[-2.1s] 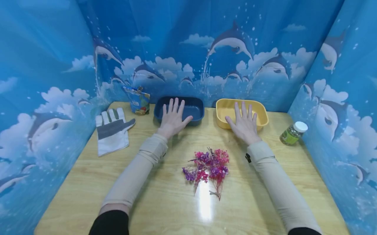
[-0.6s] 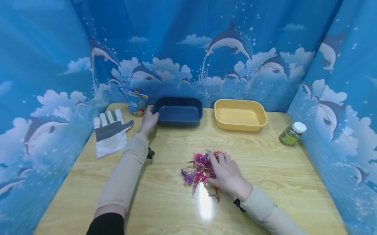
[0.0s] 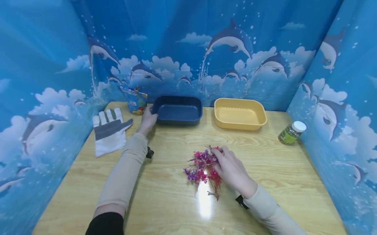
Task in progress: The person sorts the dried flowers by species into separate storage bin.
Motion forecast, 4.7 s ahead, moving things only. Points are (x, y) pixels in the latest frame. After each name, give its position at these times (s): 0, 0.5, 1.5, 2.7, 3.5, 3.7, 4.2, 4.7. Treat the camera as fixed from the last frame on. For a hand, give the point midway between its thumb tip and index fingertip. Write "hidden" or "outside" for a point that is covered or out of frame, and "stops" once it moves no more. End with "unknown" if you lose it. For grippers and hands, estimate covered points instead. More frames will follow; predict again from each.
purple dried flower sprig: (213, 159) (218, 155) (220, 154) (229, 168) (227, 167) (227, 164) (226, 159) (228, 150)
pink dried flower sprig: (216, 151) (215, 147) (215, 138) (211, 159) stops
right hand: (213, 158) (214, 155) (219, 156) (222, 170) (222, 169) (222, 167) (223, 163) (224, 150)

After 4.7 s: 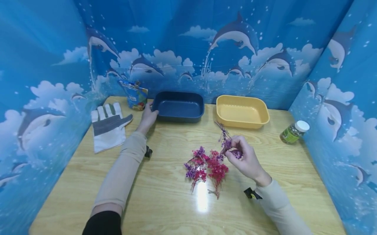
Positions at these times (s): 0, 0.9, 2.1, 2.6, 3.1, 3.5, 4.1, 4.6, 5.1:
purple dried flower sprig: (231, 149) (198, 102) (166, 105) (164, 110) stops
purple dried flower sprig: (191, 170) (191, 170) (191, 170) (191, 170) (191, 170) (191, 170) (190, 173) (189, 164) (189, 152)
right hand: (228, 150) (196, 101) (166, 101) (175, 96) (186, 122) (195, 151) (204, 169) (204, 160) (200, 148)

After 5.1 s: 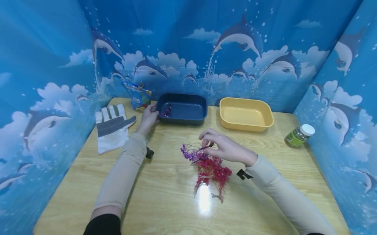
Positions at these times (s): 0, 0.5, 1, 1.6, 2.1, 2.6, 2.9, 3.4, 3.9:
purple dried flower sprig: (191, 154) (191, 117) (188, 100) (183, 97) (179, 98) (176, 106) stops
right hand: (203, 150) (197, 121) (191, 106) (185, 101) (179, 102) (185, 98) (191, 97) (191, 128) (196, 155)

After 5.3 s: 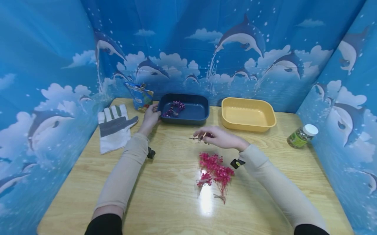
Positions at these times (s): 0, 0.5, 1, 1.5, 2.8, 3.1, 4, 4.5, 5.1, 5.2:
purple dried flower sprig: (203, 136) (201, 114) (196, 111) (193, 108) (189, 117) stops
pink dried flower sprig: (224, 176) (224, 176) (224, 176) (224, 176) (224, 176) (224, 176) (224, 176) (227, 183) (239, 175) (240, 170)
left hand: (158, 108) (158, 108) (158, 108) (158, 108) (157, 101) (181, 105) (229, 183) (226, 183) (243, 179) (245, 174)
right hand: (197, 137) (197, 112) (194, 108) (193, 108) (244, 89) (267, 96) (275, 113) (273, 119) stops

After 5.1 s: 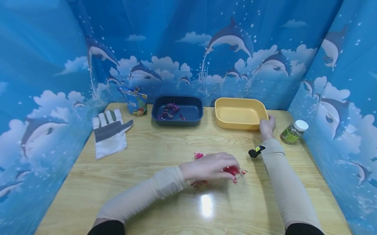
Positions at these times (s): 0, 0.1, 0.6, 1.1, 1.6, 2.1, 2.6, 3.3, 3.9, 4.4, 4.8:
pink dried flower sprig: (233, 172) (233, 167) (224, 140) (215, 114) (214, 110) (217, 112) (220, 112) (224, 117) stops
left hand: (237, 176) (238, 170) (228, 139) (217, 113) (215, 103) (218, 104) (217, 104) (225, 113) (219, 150) (208, 169) (213, 168)

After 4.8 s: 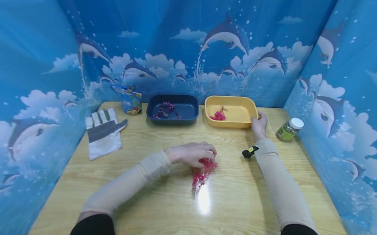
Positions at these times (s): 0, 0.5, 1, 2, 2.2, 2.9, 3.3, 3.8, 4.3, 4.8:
pink dried flower sprig: (209, 164) (216, 153) (220, 123) (223, 107) stops
left hand: (209, 167) (215, 152) (218, 127) (223, 107) (223, 106) (220, 101) (219, 99) (223, 112) (214, 145) (196, 167)

